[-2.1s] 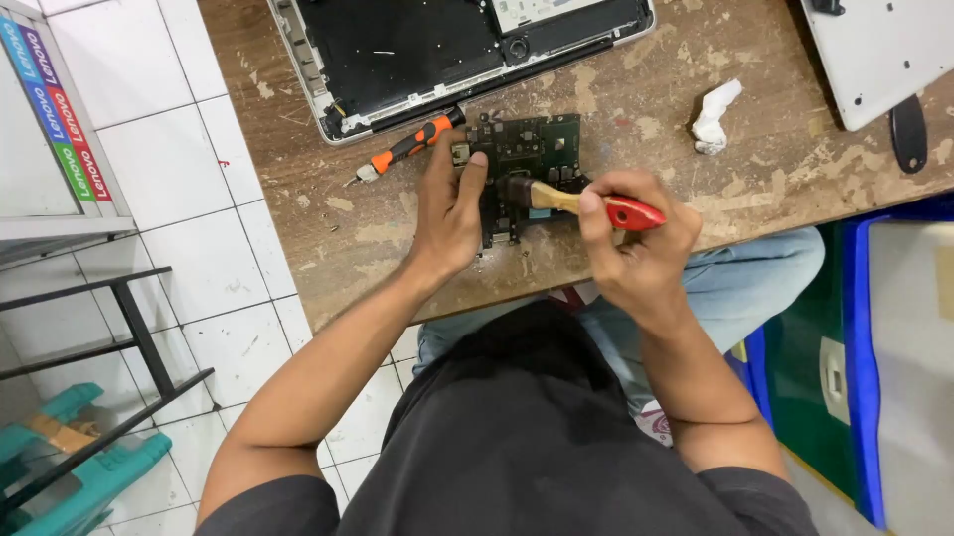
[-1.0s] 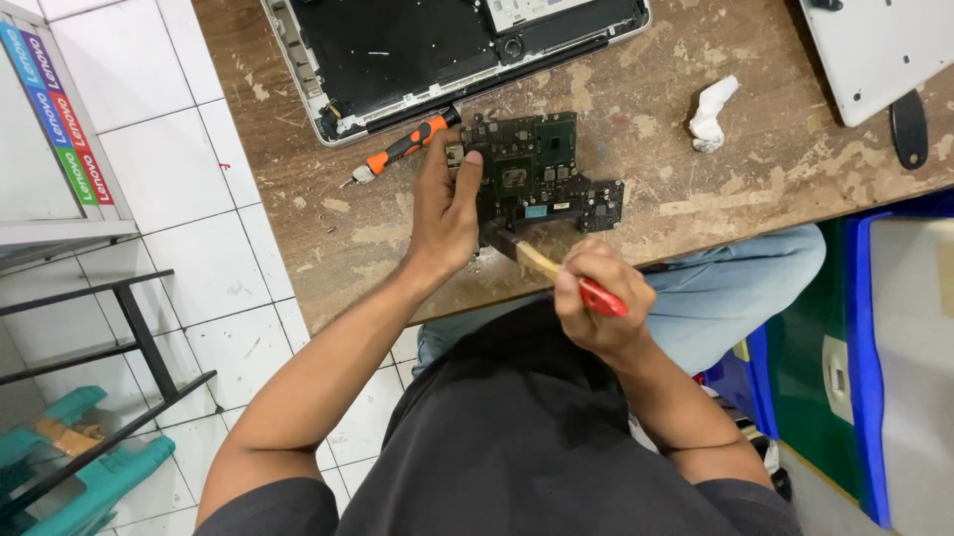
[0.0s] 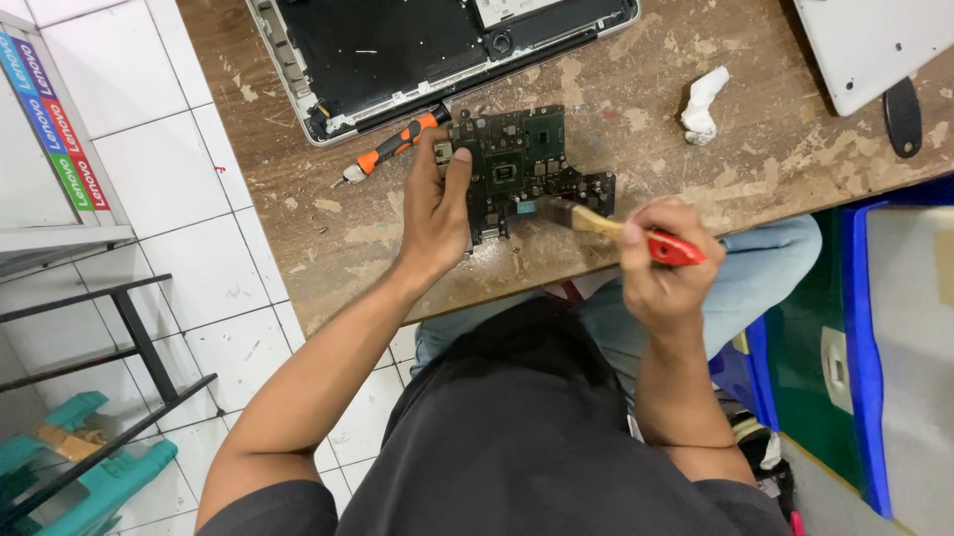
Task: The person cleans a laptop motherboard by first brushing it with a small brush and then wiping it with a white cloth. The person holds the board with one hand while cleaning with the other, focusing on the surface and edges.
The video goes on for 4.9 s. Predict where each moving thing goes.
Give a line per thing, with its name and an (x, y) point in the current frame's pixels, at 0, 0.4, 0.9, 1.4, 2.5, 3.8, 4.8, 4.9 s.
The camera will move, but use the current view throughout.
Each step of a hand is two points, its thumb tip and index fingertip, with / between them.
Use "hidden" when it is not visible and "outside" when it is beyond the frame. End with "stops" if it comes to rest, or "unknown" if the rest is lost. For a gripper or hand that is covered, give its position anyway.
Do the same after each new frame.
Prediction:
green laptop motherboard: (516, 171) (516, 170) (518, 171) (517, 172) (553, 150) (554, 131) stops
small red-handled brush: (616, 231) (659, 239) (671, 258) (674, 250) (722, 137) (645, 42) (666, 5) (666, 0)
left hand: (453, 151)/(461, 132) (451, 154)/(463, 134) (455, 152)/(467, 134) (455, 151)/(467, 134) (520, 81)/(503, 104) (512, 88)/(515, 86) (516, 97)/(514, 80) (520, 101)/(515, 80)
right hand: (630, 226)/(634, 233) (672, 231)/(673, 242) (693, 246)/(691, 257) (690, 244)/(693, 254) (794, 115)/(770, 118) (624, 70)/(632, 52) (629, 1)/(643, 7) outside

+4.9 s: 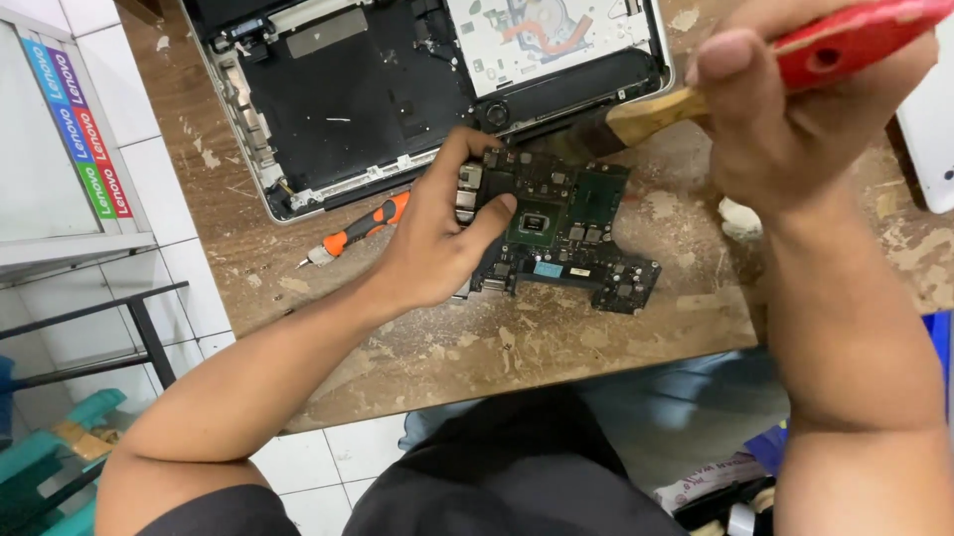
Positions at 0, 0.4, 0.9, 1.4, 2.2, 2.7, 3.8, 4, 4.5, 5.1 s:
small red-handled brush: (698, 100) (698, 87) (680, 123) (649, 175) (683, 110) (701, 76) (671, 102) (678, 101) (671, 106) (672, 109)
left hand: (508, 195)/(504, 168) (541, 224)/(504, 165) (508, 218)/(505, 177) (500, 214)/(505, 161) (540, 215)/(510, 154) (553, 246)/(514, 153) (536, 212)/(521, 152) (527, 213)/(523, 159) (522, 215)/(517, 156) (527, 226)/(513, 155)
right hand: (729, 36)/(707, 72) outside/(700, 69) (626, 132)/(648, 127) (573, 213)/(607, 194) unknown

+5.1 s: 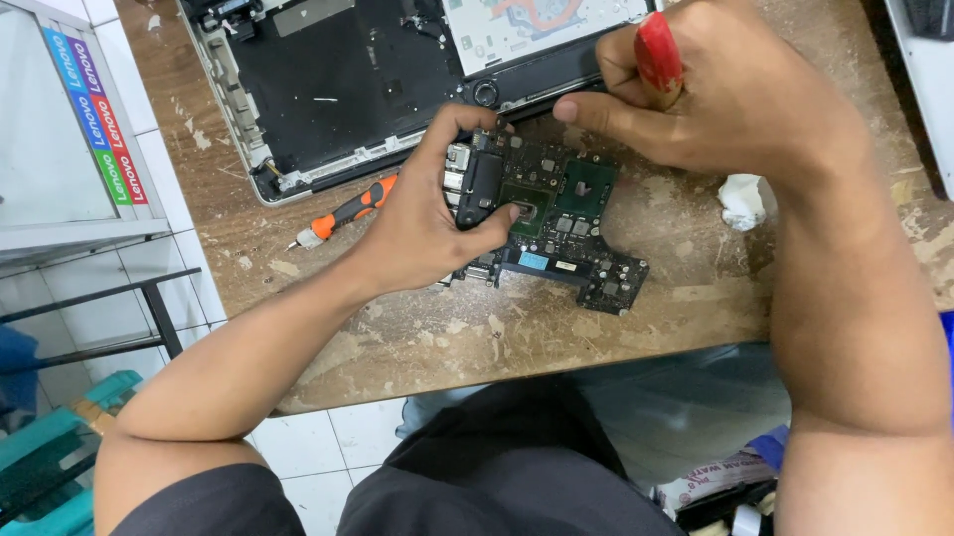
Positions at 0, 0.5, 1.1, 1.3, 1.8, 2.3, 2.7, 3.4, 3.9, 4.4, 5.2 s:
green laptop motherboard: (543, 217) (545, 218) (546, 218) (546, 218) (545, 218) (541, 218) (540, 219) (534, 216) (544, 218) (534, 225) (518, 228)
small red-handled brush: (663, 85) (660, 82) (665, 88) (665, 89) (668, 89) (673, 102) (763, 83) (693, 67) (750, 82) (675, 49) (675, 49)
crumpled white cloth: (741, 199) (741, 199) (741, 199) (741, 199) (741, 199) (741, 199) (741, 199) (741, 199) (741, 199) (741, 199) (651, 248)
left hand: (512, 209)/(497, 134) (504, 218)/(502, 134) (504, 208)/(496, 133) (503, 206)/(497, 135) (502, 207)/(499, 137) (496, 214)/(496, 138) (500, 211)/(495, 136) (520, 195)/(493, 130) (537, 214)/(492, 134) (507, 181)/(492, 132) (468, 166)/(496, 133)
right hand: (562, 114)/(677, 103) (567, 105)/(681, 101) (571, 115)/(679, 99) (573, 117)/(681, 101) (572, 121)/(670, 114) (566, 134)/(680, 125) (650, 64)/(749, 101) (608, 67)/(660, 90) (691, 149)/(714, 88) (749, 154)/(751, 120) (645, 215)/(639, 223)

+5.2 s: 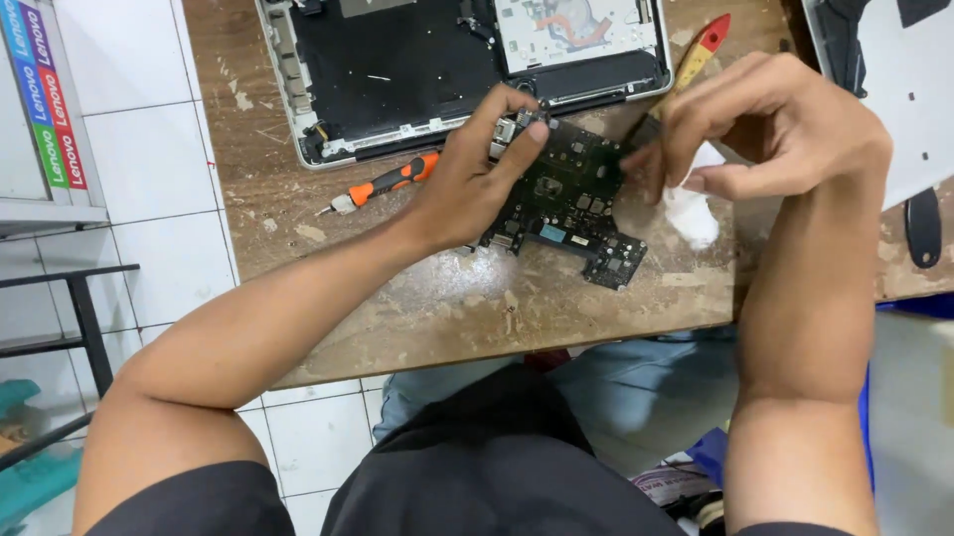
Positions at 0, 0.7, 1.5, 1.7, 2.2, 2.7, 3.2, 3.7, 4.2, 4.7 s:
green laptop motherboard: (563, 195) (543, 208) (566, 203) (571, 199) (572, 192) stops
crumpled white cloth: (692, 201) (578, 185) (582, 166) (574, 156) (572, 146) (577, 143) stops
left hand: (540, 130)/(544, 117) (534, 130)/(539, 117) (560, 192)/(546, 118) (557, 188)/(547, 111) (558, 171)/(535, 109) stops
right hand: (681, 180)/(671, 191) (587, 186)/(570, 181) (562, 185)/(557, 164) (570, 169)/(566, 125) (573, 155)/(553, 129) stops

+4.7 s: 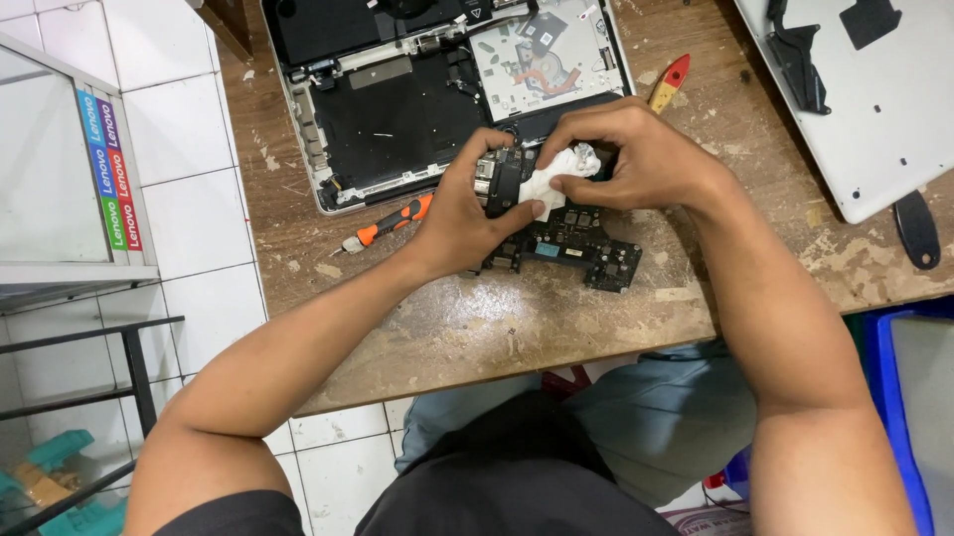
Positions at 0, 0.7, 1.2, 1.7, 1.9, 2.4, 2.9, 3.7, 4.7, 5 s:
crumpled white cloth: (558, 174) (558, 174) (611, 87) (585, 177) (574, 182) (564, 180) stops
left hand: (543, 203)/(517, 149) (544, 206)/(515, 150) (501, 164)/(517, 160) (550, 201)/(524, 153) (548, 208)/(520, 149) (540, 211)/(515, 151) (540, 208)/(516, 149) (540, 203)/(517, 148) stops
right hand: (556, 185)/(538, 167) (554, 192)/(531, 167) (598, 84)/(606, 71) (554, 191)/(559, 185) (549, 194)/(551, 193) (543, 192)/(535, 186) (541, 188)/(536, 182) stops

